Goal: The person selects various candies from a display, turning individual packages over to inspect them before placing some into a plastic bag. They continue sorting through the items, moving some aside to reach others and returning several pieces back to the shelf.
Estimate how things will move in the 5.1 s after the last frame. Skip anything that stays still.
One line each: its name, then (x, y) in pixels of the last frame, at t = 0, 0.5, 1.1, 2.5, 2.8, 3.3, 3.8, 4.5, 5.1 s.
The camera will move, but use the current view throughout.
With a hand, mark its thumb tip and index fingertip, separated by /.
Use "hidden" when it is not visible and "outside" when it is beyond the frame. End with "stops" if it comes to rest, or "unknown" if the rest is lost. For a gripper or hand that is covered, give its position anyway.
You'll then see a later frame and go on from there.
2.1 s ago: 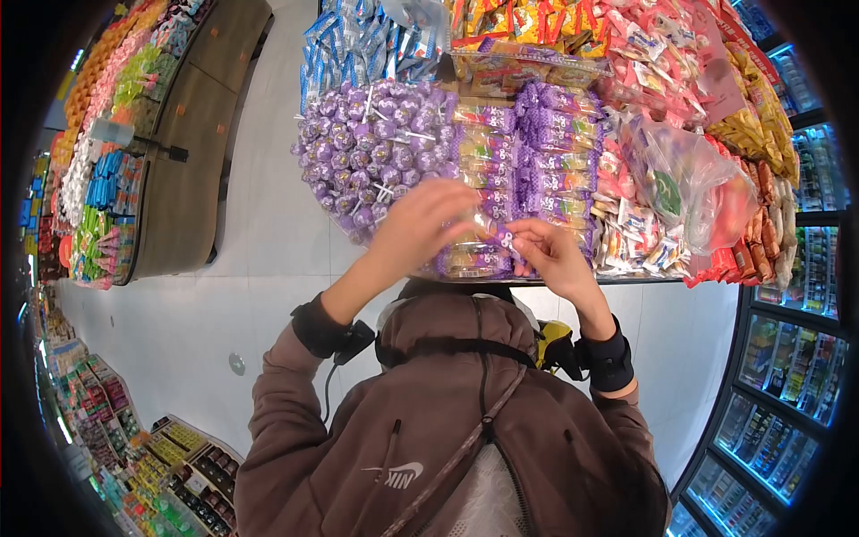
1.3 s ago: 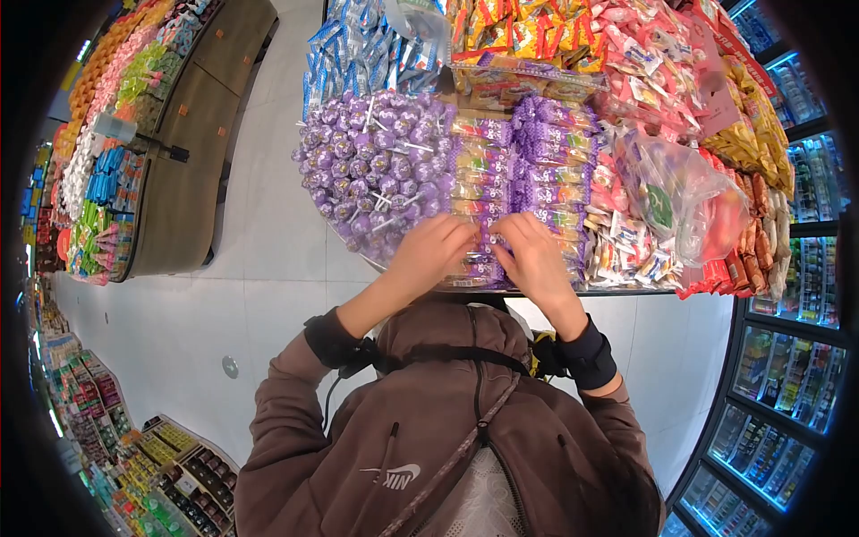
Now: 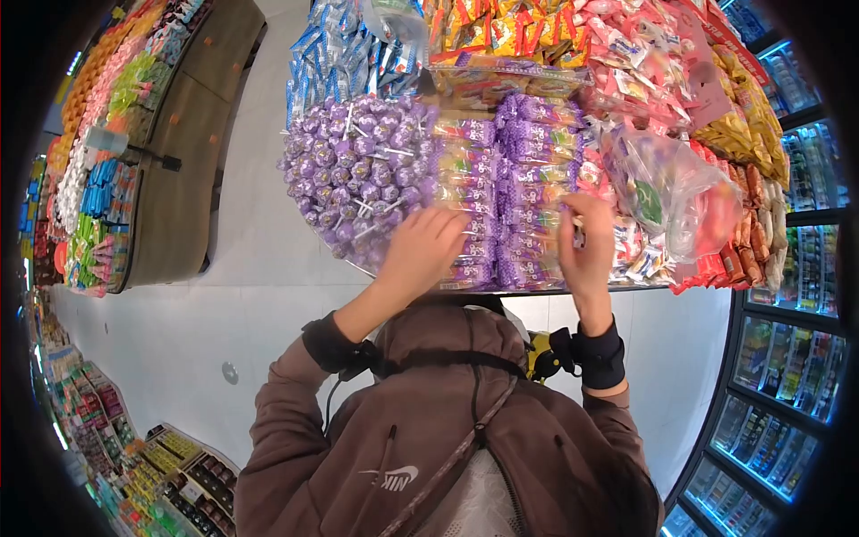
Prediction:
purple packet with green candy: hidden hidden hidden (596, 210) (595, 206) (596, 201) (588, 186) (570, 204) (551, 225)
left hand: (463, 238)/(466, 219) (480, 215)/(483, 194) (495, 222)/(496, 202) (564, 243)/(563, 226) (561, 249)/(558, 235) (548, 236)/(546, 206) (539, 228)/(546, 214) (530, 226)/(529, 221) (509, 225)/(505, 222)
right hand: (570, 215)/(569, 200) (692, 209)/(693, 196) (665, 182)/(667, 169) (606, 214)/(599, 173) (612, 190)/(589, 164) (611, 183)/(590, 162) (619, 175)/(598, 153) (606, 179)/(604, 180) (590, 220)/(593, 221)

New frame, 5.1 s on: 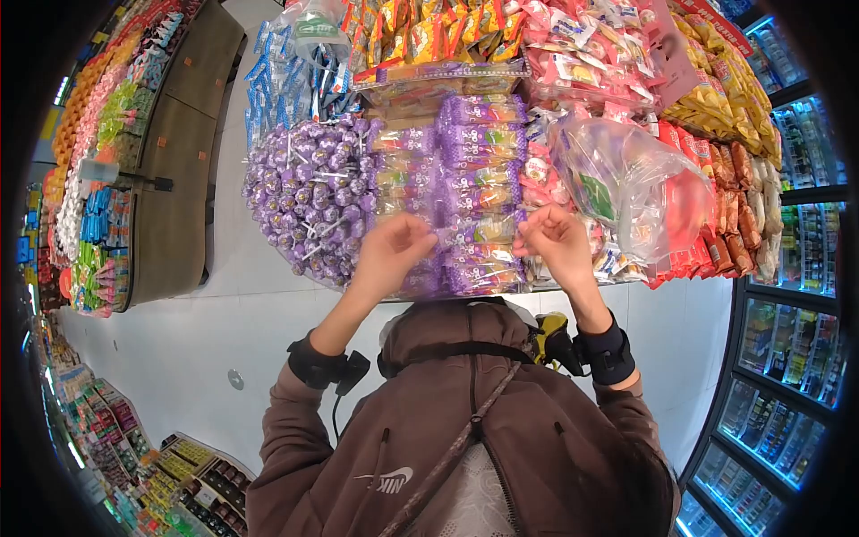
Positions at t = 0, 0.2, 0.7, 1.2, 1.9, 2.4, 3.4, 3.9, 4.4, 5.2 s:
purple packet with green candy: (476, 235) (479, 255) (484, 227) (483, 227) (487, 221) (487, 221) hidden hidden hidden hidden
purple candy packet with barcode: hidden hidden hidden hidden hidden hidden hidden (689, 235) (637, 254) (609, 238)
clear plastic bag with green logo: (631, 188) (631, 188) (631, 188) (631, 188) (631, 188) (631, 188) (620, 184) (652, 196) stops
left hand: (432, 238)/(428, 236) (436, 255)/(432, 253) (448, 223)/(440, 222) (447, 228)/(435, 226) (460, 251)/(452, 243) (487, 240)/(481, 232) (520, 242)/(514, 238) (564, 239)/(559, 231) (603, 244)/(599, 229) (572, 232)/(564, 230)
right hand: (522, 225)/(526, 226) (516, 254)/(522, 255) (522, 226)/(530, 231) (522, 228)/(532, 230) (540, 240)/(548, 241) (591, 247)/(594, 247) (617, 171)/(617, 169) (713, 247)/(715, 250) (668, 255)/(668, 251) (648, 230)/(639, 231)

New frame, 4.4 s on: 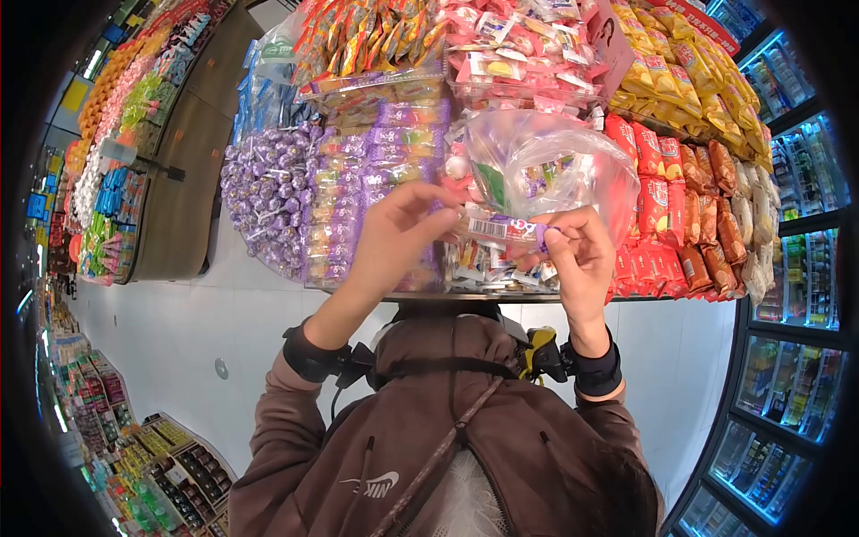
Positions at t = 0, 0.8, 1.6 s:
purple candy packet with barcode: (502, 230) (469, 214) (446, 246)
left hand: (451, 217)/(452, 202) (421, 206)/(417, 205) (411, 215)/(419, 198)
right hand: (548, 233)/(549, 228) (524, 205)/(517, 209) (483, 303)/(477, 308)

